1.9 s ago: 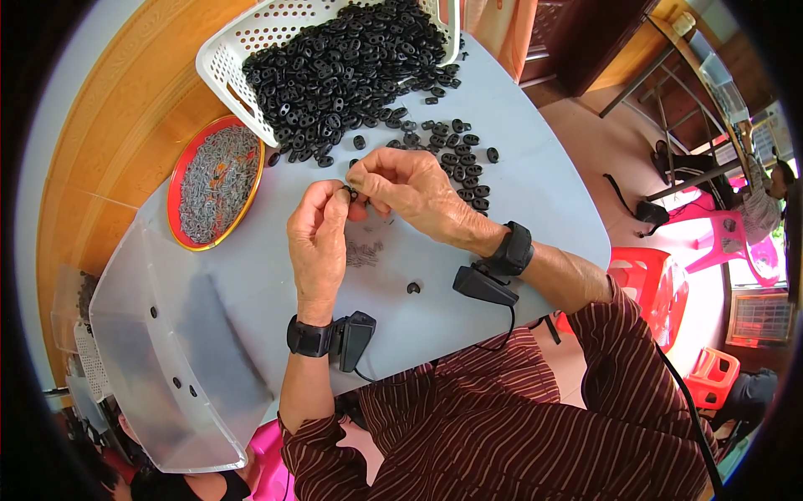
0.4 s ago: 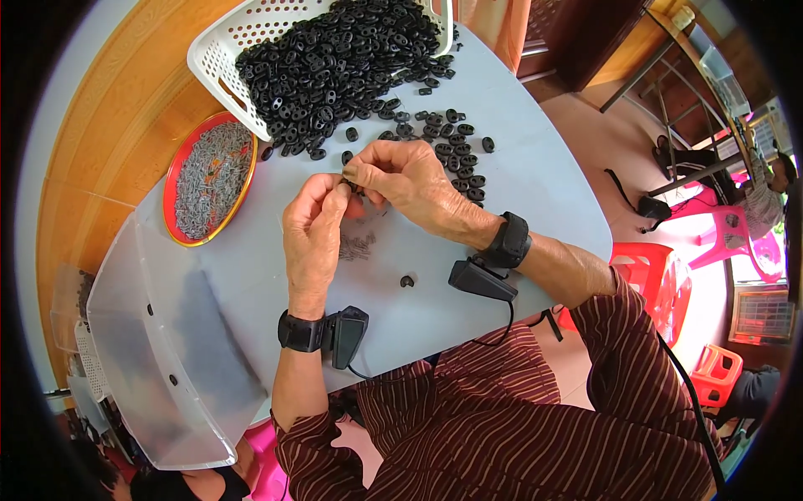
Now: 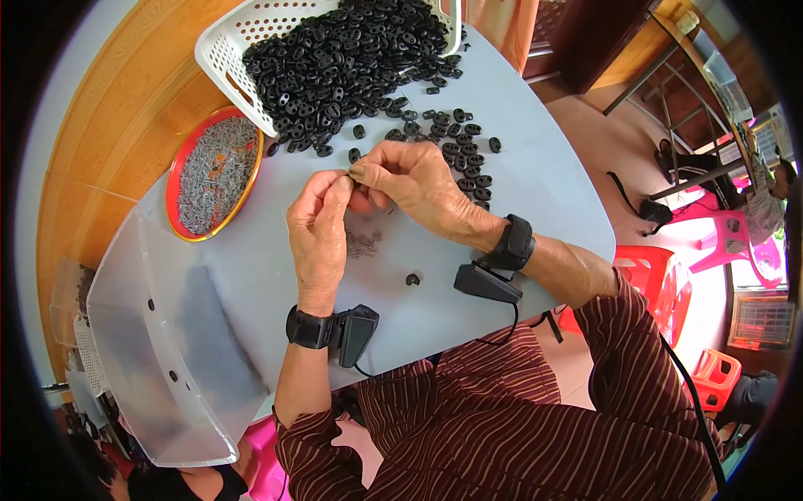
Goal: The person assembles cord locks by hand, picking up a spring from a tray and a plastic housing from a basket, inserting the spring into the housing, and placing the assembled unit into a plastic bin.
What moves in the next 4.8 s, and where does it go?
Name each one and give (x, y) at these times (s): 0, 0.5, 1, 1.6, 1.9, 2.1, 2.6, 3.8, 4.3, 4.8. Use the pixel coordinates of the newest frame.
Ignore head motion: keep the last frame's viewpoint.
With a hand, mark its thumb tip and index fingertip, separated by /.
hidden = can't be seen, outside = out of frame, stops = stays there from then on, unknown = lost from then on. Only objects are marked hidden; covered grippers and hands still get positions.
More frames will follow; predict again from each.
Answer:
black plastic cord lock plunger: (354, 183) (360, 188) (394, 152) (380, 178) (380, 169) (382, 167) (381, 174) (373, 187) stops
left hand: (341, 179)/(355, 180) (330, 174)/(343, 180) (353, 199)/(349, 185) (350, 198)/(345, 181) (358, 200)/(356, 184) (359, 195)/(356, 178) (339, 191)/(340, 178) (339, 186)/(342, 180) (340, 187)/(343, 179) (346, 191)/(346, 180)
right hand: (357, 169)/(360, 187) (359, 163)/(362, 169) (394, 160)/(396, 160) (380, 185)/(381, 189) (383, 175)/(379, 180) (384, 172)/(379, 178) (382, 181)/(381, 186) (376, 196)/(388, 204) stops

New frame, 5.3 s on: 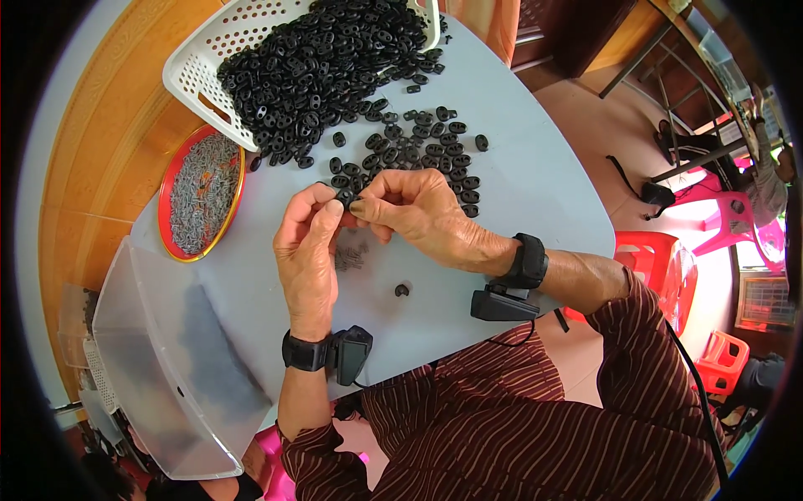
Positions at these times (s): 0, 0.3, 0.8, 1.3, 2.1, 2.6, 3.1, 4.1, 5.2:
black oval cord lock housing: (344, 198) (346, 200) (354, 211) (354, 209) (345, 210) (348, 204) (343, 204) (352, 213) (357, 214)
left hand: (334, 206)/(333, 191) (333, 206)/(333, 189) (335, 208)/(335, 194) (332, 206)/(341, 197) (330, 206)/(340, 196) (331, 203)/(336, 194) (325, 203)/(335, 196) (335, 206)/(351, 211) (344, 210)/(364, 214)
right hand: (357, 205)/(368, 217) (360, 205)/(368, 222) (365, 230)/(349, 194) (364, 231)/(345, 192) (365, 217)/(362, 202) (360, 219)/(369, 226) (362, 213)/(373, 222) (361, 232)/(345, 198) (365, 227)/(351, 201)

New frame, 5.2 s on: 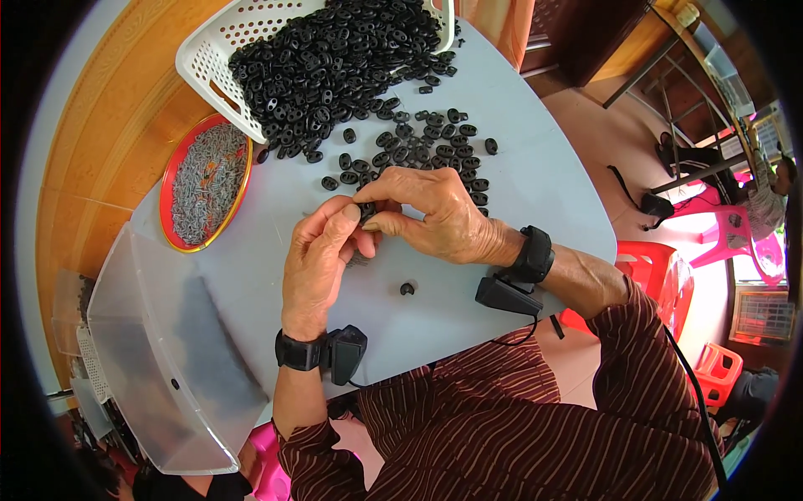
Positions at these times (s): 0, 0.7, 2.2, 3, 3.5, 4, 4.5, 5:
black oval cord lock housing: (366, 212) (370, 208) (129, 342) hidden hidden hidden hidden hidden
left hand: (354, 206)/(373, 211) (354, 202)/(378, 215) (288, 188)/(316, 214) (263, 188)/(292, 203) (237, 190)/(264, 211) (241, 190)/(271, 209) (253, 191)/(281, 209) (309, 166)/(324, 178)
right hand: (374, 224)/(361, 198) (376, 218)/(365, 195) (159, 367)/(150, 359) (376, 219)/(373, 217) (350, 220)/(333, 213) (349, 214)/(343, 211) (350, 227)/(342, 223) (365, 247)/(358, 243)

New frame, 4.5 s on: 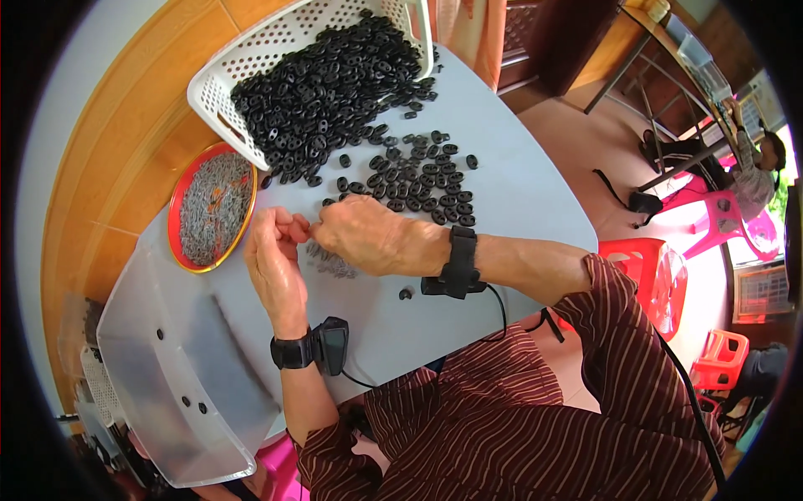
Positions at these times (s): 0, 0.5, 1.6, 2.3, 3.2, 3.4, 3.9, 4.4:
black plastic cord lock plunger: hidden hidden (379, 165) (366, 199) (364, 198) (361, 201) (367, 212) (367, 207)
small metal spring: hidden hidden (391, 167) (367, 188) (368, 188) (366, 191) stops
left hand: (261, 212)/(287, 228) (311, 188)/(324, 199) (371, 166)/(371, 168) (361, 206)/(367, 196) (355, 201)/(357, 192) (349, 199)/(357, 192) (351, 204)/(371, 202) (361, 207)/(372, 203)
right hand: (349, 243)/(341, 240) (363, 258)/(357, 255) (399, 162)/(399, 173) (376, 175)/(376, 188) (380, 176)/(374, 189) (381, 176)/(374, 189) (375, 187)/(374, 197) (376, 182)/(376, 196)

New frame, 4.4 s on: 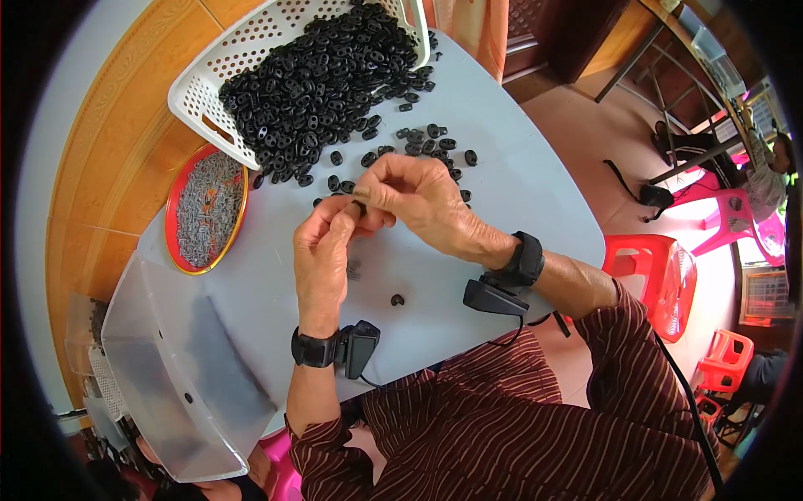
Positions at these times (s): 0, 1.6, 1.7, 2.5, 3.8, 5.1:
black plastic cord lock plunger: (359, 208) (359, 200) (359, 201) (357, 196) (386, 141) (355, 202)
black oval cord lock housing: hidden hidden hidden hidden (341, 198) (349, 221)
left hand: (352, 209)/(365, 203) (357, 207)/(364, 200) (358, 207)/(364, 200) (354, 204)/(364, 199) (332, 200)/(334, 195) (336, 222)/(359, 214)
right hand: (366, 183)/(367, 198) (366, 185)/(365, 198) (366, 185)/(366, 198) (367, 179)/(366, 191) (390, 137)/(383, 147) (360, 191)/(348, 205)

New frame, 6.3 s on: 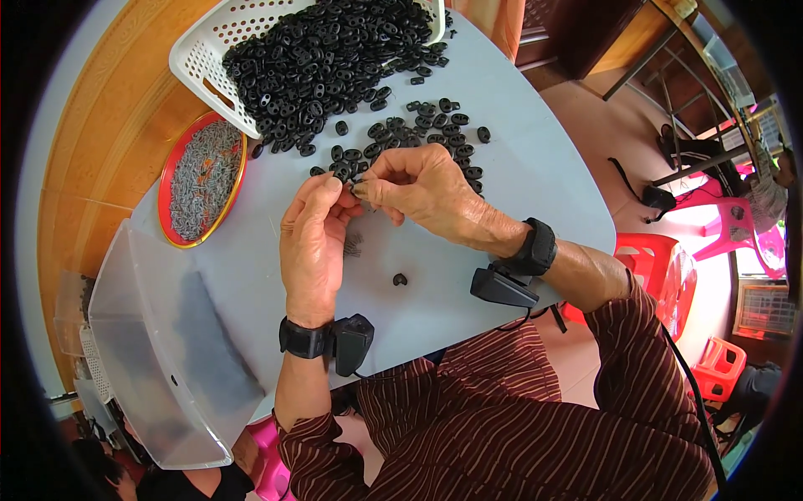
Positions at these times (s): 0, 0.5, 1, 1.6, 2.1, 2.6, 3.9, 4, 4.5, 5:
black oval cord lock housing: (344, 178) (350, 180) (348, 189) (351, 195) (355, 193) (359, 196) (174, 301) (142, 364) hidden hidden
left hand: (329, 183)/(343, 178) (340, 185)/(352, 179) (332, 187)/(344, 184) (338, 194)/(358, 205) (341, 189)/(367, 200) (343, 190)/(359, 216) (246, 206)/(265, 216) (297, 174)/(320, 190) (302, 190)/(301, 187) (302, 175)/(319, 179)
right hand: (366, 188)/(372, 199) (364, 187)/(371, 200) (361, 203)/(355, 180) (363, 212)/(350, 179) (364, 211)/(348, 180) (368, 209)/(353, 186) (200, 290)/(211, 283) (156, 363)/(159, 354) (250, 223)/(249, 219) (362, 188)/(364, 179)

